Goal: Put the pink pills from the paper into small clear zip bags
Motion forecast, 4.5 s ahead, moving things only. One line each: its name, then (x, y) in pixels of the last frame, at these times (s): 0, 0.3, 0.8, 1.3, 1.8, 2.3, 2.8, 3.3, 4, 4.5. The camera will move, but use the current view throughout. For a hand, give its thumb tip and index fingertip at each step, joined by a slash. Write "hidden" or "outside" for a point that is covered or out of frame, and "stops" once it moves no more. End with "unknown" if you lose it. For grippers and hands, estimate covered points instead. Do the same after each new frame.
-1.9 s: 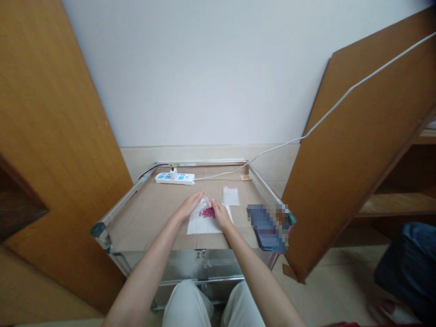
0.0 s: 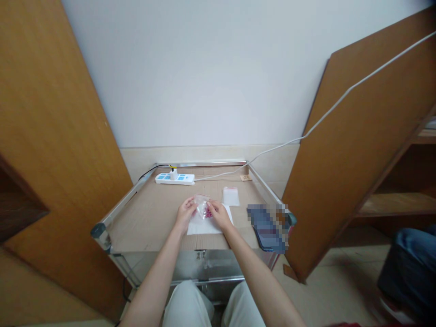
small clear zip bag: (202, 206) (202, 212) (203, 218) (204, 220) (204, 221) (204, 219) (203, 213) (204, 204) (226, 194) (228, 196)
left hand: (199, 204)/(196, 198) (199, 205)/(200, 203) (202, 208)/(203, 206) (202, 209)/(204, 208) (203, 210)/(204, 211) (201, 210)/(203, 214) (202, 209)/(202, 204) (201, 208)/(201, 208) (198, 207)/(199, 207) (196, 206)/(196, 207)
right hand: (209, 204)/(205, 210) (208, 206)/(204, 207) (208, 207)/(204, 206) (206, 208)/(203, 208) (206, 210)/(203, 210) (207, 208)/(203, 213) (208, 206)/(205, 214) (208, 207)/(204, 202) (228, 197)/(228, 186) (234, 199)/(231, 190)

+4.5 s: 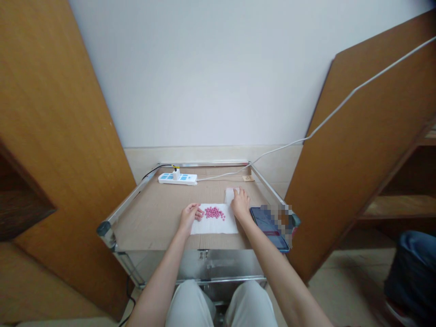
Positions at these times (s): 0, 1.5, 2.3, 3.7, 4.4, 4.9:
small clear zip bag: hidden (233, 196) (231, 197) (215, 205) (207, 215) (208, 216)
left hand: (200, 206)/(200, 206) (195, 207)/(195, 206) (195, 207)/(195, 206) (201, 205)/(195, 201) (208, 208)/(203, 209) (208, 210)/(205, 212)
right hand: (237, 199)/(234, 190) (229, 201)/(235, 201) (235, 201)/(231, 195) (227, 204)/(221, 197) (211, 214)/(207, 213) (210, 214)/(208, 213)

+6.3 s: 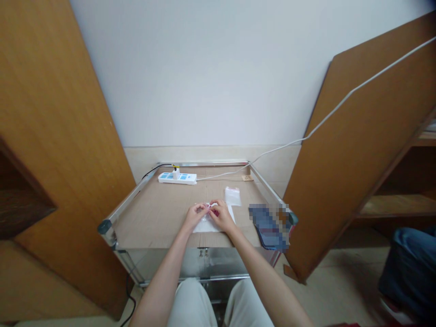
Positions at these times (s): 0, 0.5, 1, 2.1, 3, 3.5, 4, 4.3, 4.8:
small clear zip bag: (208, 215) (208, 214) (206, 213) (205, 209) (205, 206) (208, 200) (210, 200) (209, 199) (208, 205)
left hand: (208, 210)/(207, 211) (206, 211)/(204, 213) (206, 209)/(204, 212) (198, 205)/(195, 203) (189, 208)/(188, 204) (192, 212)/(192, 204) (203, 210)/(202, 202) (197, 205)/(197, 200) (214, 214)/(214, 191)
right hand: (210, 211)/(208, 212) (211, 210)/(211, 212) (211, 212)/(206, 211) (216, 208)/(210, 206) (218, 207)/(212, 205) (221, 204)/(216, 201) (223, 203)/(218, 200) (222, 204)/(218, 200) (216, 206)/(213, 200)

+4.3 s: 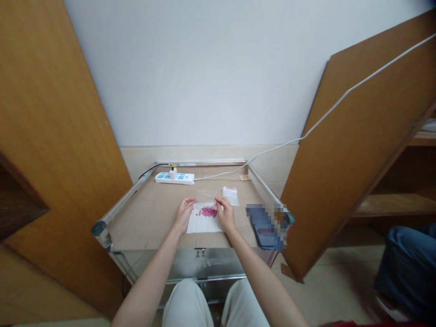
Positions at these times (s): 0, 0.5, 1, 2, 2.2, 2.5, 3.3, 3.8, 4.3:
small clear zip bag: (205, 199) (204, 205) (201, 207) (189, 206) (188, 206) (189, 206) stops
left hand: (193, 206)/(193, 200) (210, 214)/(210, 191) (207, 213)/(208, 198) (192, 207)/(189, 198) (192, 208)/(188, 197) (194, 209)/(189, 197) (195, 210)/(194, 200) stops
right hand: (219, 204)/(214, 200) (212, 206)/(209, 200) (210, 208)/(207, 204) (197, 214)/(196, 214) (198, 213)/(196, 214) (199, 204)/(199, 204) (200, 213)/(201, 214) (200, 212)/(200, 212) (197, 203)/(197, 204)

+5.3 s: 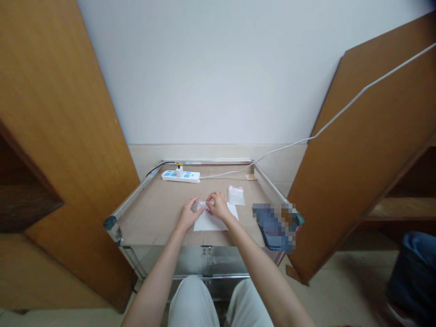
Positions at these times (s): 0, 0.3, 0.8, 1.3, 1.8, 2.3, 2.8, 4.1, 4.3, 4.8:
right hand: (208, 203)/(207, 202) (205, 198)/(205, 200) (209, 207)/(208, 209) (206, 199)/(206, 200) (207, 210)/(207, 211) (205, 199)/(205, 201) (210, 205)/(209, 207) (208, 202)/(209, 207) (206, 203)/(206, 208) (210, 202)/(209, 204)

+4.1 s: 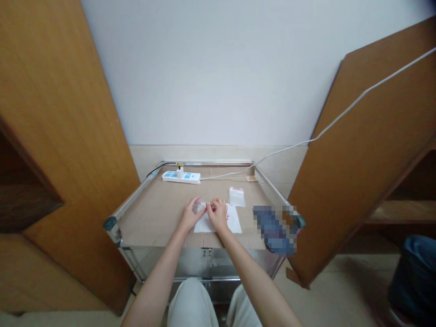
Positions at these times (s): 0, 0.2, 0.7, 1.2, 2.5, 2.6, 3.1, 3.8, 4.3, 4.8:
small clear zip bag: (200, 207) (198, 207) (202, 216) stops
left hand: (204, 209)/(200, 198) (203, 208)/(198, 198) (202, 206)/(200, 200) (202, 207)/(203, 207) (203, 209)/(203, 209) (202, 208)/(202, 208) (203, 209)/(202, 210) (203, 208)/(202, 206) (203, 209)/(203, 208) (201, 207)/(199, 210)

